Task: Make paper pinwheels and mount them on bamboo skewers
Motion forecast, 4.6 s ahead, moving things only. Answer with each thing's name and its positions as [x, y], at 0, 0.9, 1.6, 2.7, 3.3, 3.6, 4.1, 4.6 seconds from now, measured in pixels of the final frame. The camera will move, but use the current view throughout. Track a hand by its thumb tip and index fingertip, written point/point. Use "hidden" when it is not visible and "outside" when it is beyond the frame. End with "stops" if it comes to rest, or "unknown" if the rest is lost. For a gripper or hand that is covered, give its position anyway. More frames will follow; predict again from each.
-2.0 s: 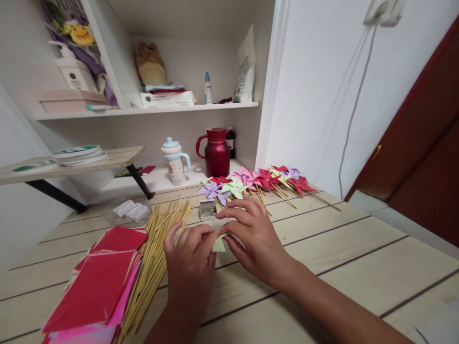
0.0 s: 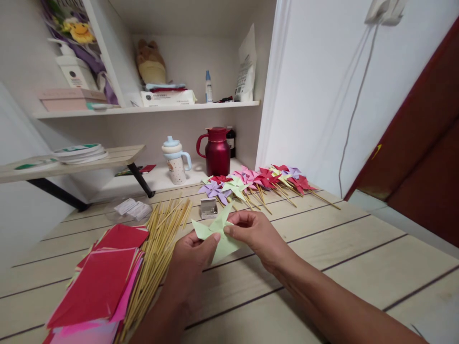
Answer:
light green paper pinwheel: [218, 235] [194, 225] [195, 229] [197, 231] [204, 231] [202, 230] [207, 230] [208, 231]
left hand: [221, 233]/[219, 228] [192, 225]/[192, 222] [185, 225]/[188, 221] [200, 230]/[199, 236] [206, 230]/[208, 228] [205, 229]/[207, 228] [210, 230]/[210, 225] [209, 230]/[211, 230]
right hand: [225, 230]/[229, 231] [227, 222]/[230, 211] [217, 231]/[216, 235] [218, 231]/[211, 230] [217, 236]/[215, 234] [217, 238]/[212, 238] [218, 234]/[220, 239] [219, 235]/[220, 240]

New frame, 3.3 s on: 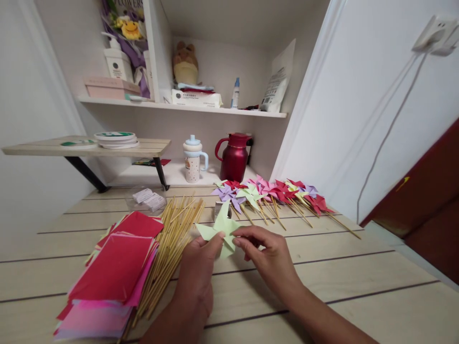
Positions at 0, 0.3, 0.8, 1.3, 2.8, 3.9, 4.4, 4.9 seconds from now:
light green paper pinwheel: [222, 232] [221, 232] [226, 232] [227, 233] [235, 235] [223, 229] stops
left hand: [226, 232]/[226, 230] [225, 231]/[225, 230] [231, 233]/[228, 228] [231, 233]/[230, 233] [237, 235]/[235, 232] [226, 230]/[223, 234] [226, 230]/[223, 235] [226, 231]/[227, 234]
right hand: [236, 240]/[233, 238] [236, 242]/[230, 241] [237, 238]/[238, 244] [237, 239]/[238, 245] [240, 242]/[247, 239] [233, 235]/[230, 250] [232, 237]/[231, 230] [233, 234]/[235, 243]

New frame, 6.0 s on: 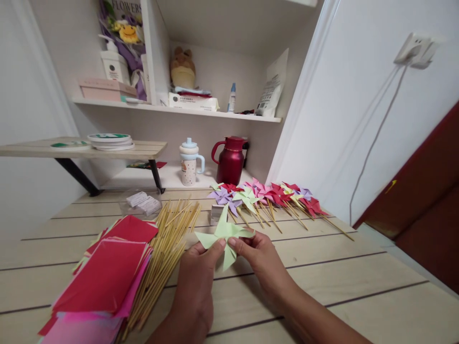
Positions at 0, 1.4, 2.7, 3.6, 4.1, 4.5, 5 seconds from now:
light green paper pinwheel: [224, 236] [227, 235] [231, 239] [236, 235] [227, 240] [228, 242] [231, 242]
left hand: [230, 238]/[227, 234] [233, 237]/[230, 234] [231, 242]/[234, 244] [226, 226]/[230, 223] [235, 241]/[232, 239] [233, 239]/[230, 238] [236, 241]/[236, 237]
right hand: [229, 239]/[229, 240] [232, 241]/[229, 230] [238, 242]/[248, 248] [241, 232]/[243, 237] [239, 236]/[240, 223] [247, 226]/[243, 223] [235, 238]/[235, 239]

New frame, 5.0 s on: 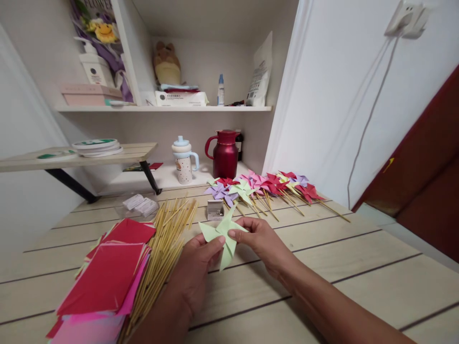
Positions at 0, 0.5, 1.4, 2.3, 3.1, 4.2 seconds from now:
light green paper pinwheel: [224, 235] [226, 234] [216, 230] [221, 233] [221, 237] [217, 231]
left hand: [227, 235]/[229, 230] [229, 234]/[232, 232] [219, 232]/[217, 230] [224, 236]/[223, 240] [224, 235]/[225, 238] [223, 233]/[221, 232]
right hand: [227, 231]/[229, 233] [230, 232]/[233, 234] [232, 234]/[229, 216] [236, 230]/[227, 226] [235, 222]/[237, 204] [222, 240]/[222, 235]

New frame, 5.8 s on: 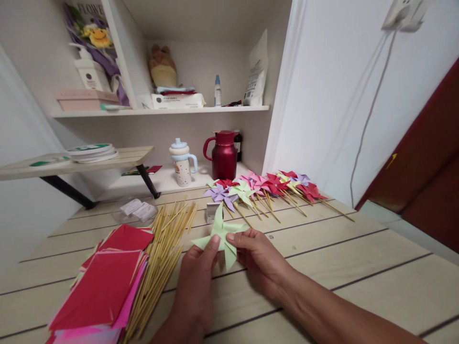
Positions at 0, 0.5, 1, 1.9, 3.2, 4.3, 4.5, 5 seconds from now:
light green paper pinwheel: [221, 237] [219, 237] [219, 237] [224, 235] [218, 235] [221, 236] [225, 241] [230, 229]
left hand: [224, 235]/[227, 232] [221, 239]/[221, 238] [221, 238]/[220, 240] [225, 236]/[230, 236] [223, 236]/[225, 240] [227, 237]/[226, 239] [230, 240]/[228, 243] [228, 228]/[231, 223]
right hand: [227, 236]/[230, 244] [226, 239]/[227, 241] [226, 239]/[229, 241] [229, 233]/[230, 236] [225, 237]/[226, 238] [229, 236]/[226, 219] [229, 235]/[233, 240] [238, 222]/[238, 227]

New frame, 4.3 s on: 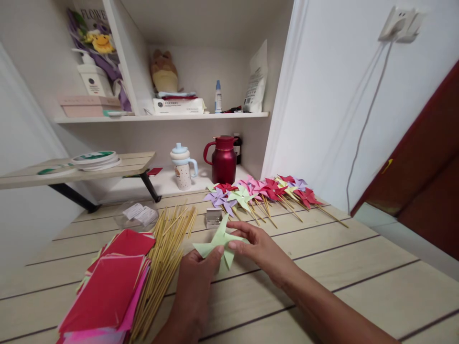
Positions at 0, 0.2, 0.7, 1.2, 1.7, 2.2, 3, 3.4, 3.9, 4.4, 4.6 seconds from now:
light green paper pinwheel: [221, 244] [225, 248] [229, 238] [227, 244] [224, 246] [225, 246] [215, 244] [215, 243] [214, 243] [218, 244] [221, 245]
left hand: [226, 245]/[226, 247] [229, 247]/[227, 250] [228, 239]/[230, 232] [225, 246]/[228, 247] [228, 247]/[229, 246] [228, 246]/[227, 248] [217, 243]/[218, 243] [217, 243]/[218, 242] [218, 244]/[218, 243] stops
right hand: [229, 245]/[225, 227] [229, 243]/[233, 247] [237, 231]/[237, 235] [234, 237]/[236, 242] [230, 240]/[237, 245] [228, 242]/[239, 247] [233, 248]/[227, 235] [235, 236]/[236, 245] [235, 230]/[236, 234] [228, 243]/[232, 240] [234, 232]/[234, 232]

